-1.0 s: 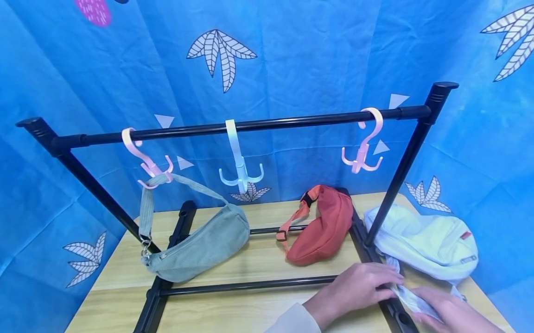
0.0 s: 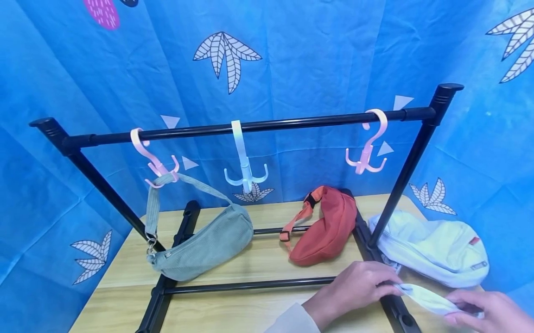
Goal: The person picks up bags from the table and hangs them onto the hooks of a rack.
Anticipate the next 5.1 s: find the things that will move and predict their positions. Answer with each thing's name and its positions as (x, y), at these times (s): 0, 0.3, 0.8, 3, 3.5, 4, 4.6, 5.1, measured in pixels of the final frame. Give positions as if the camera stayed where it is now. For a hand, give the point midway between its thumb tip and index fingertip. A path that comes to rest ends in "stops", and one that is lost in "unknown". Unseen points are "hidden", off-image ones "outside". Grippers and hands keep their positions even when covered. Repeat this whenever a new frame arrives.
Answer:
pale blue bag: (434, 249) (436, 251) (442, 257) (446, 268) (428, 259) (396, 257) (367, 255) (338, 255)
left hand: (401, 290) (401, 285) (394, 275) (373, 243) (358, 235) (347, 229) (325, 222) (303, 216)
right hand: (443, 313) (442, 302) (437, 289) unknown

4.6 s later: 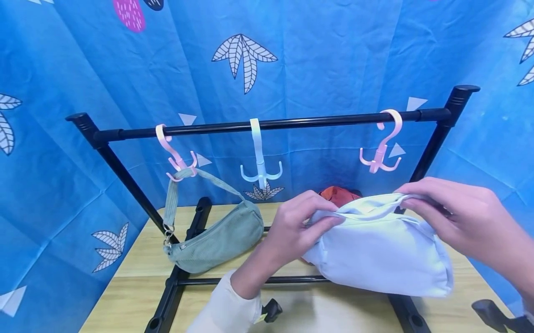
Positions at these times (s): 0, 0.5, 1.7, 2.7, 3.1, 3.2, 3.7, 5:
pale blue bag: (380, 251) (351, 250) (297, 239) (276, 219) (270, 220) (270, 220) (271, 222) (275, 227)
left hand: (338, 218) (317, 211) (259, 199) (242, 176) (241, 177) (241, 176) (240, 178) (240, 184)
right hand: (399, 204) (376, 198) (316, 174) (291, 149) (285, 150) (284, 149) (282, 150) (281, 165)

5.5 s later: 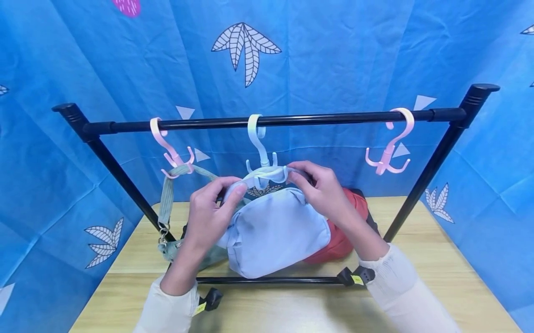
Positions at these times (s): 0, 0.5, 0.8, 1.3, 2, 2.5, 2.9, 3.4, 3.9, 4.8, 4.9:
pale blue bag: (275, 231) (274, 233) (273, 234) (270, 236) (271, 238) (270, 239) (270, 241) (271, 241) (271, 234) stops
left hand: (239, 186) (239, 191) (239, 192) (234, 196) (227, 204) (224, 206) (224, 208) (219, 210) (219, 215) (260, 231) (263, 232)
right hand: (285, 172) (287, 182) (289, 187) (282, 198) (285, 204) (289, 203) (295, 203) (300, 204) (306, 204) (325, 197) (327, 196)

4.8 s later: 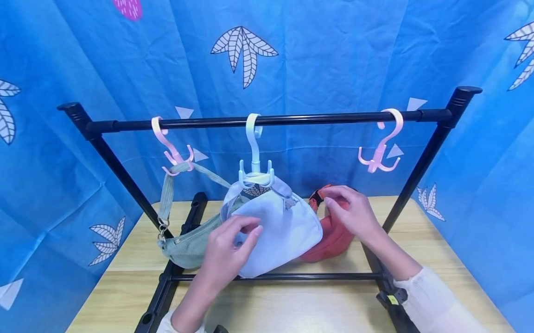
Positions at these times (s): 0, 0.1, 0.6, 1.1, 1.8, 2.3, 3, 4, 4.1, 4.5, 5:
left hand: (257, 228) (260, 228) (274, 231) (284, 230) (306, 229) (319, 226) (333, 221) (331, 210) (329, 209) (323, 207) (321, 207)

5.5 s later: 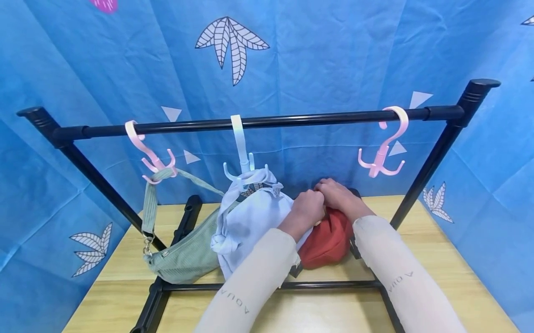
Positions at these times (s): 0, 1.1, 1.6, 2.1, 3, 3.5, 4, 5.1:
red bag with orange strap: (330, 238) (329, 237) (328, 238) (328, 239) (338, 256) (341, 260) (342, 265) (344, 272)
left hand: (319, 207) (314, 208) (317, 205) (318, 205) (311, 199) (314, 199) (316, 196) (328, 200)

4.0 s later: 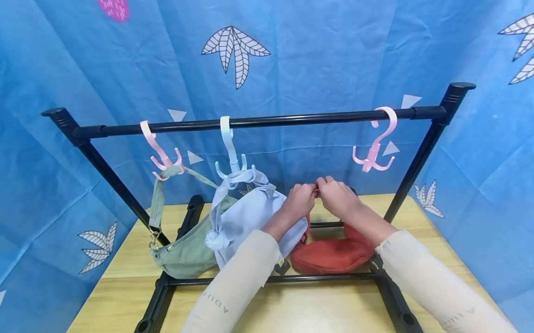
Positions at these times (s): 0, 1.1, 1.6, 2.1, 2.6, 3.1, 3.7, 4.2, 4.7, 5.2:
red bag with orange strap: (340, 253) (342, 252) (344, 250) (350, 254) (361, 269) (366, 253) (372, 252) (377, 249) (376, 241) (374, 235)
left hand: (314, 193) (326, 196) (329, 201) (333, 203) (334, 199) (339, 193) (344, 183) (347, 173) (347, 162) (350, 154)
right hand: (317, 189) (336, 191) (352, 196) (358, 203) (369, 197) (387, 192) (399, 183) (406, 174) (413, 169) (410, 154)

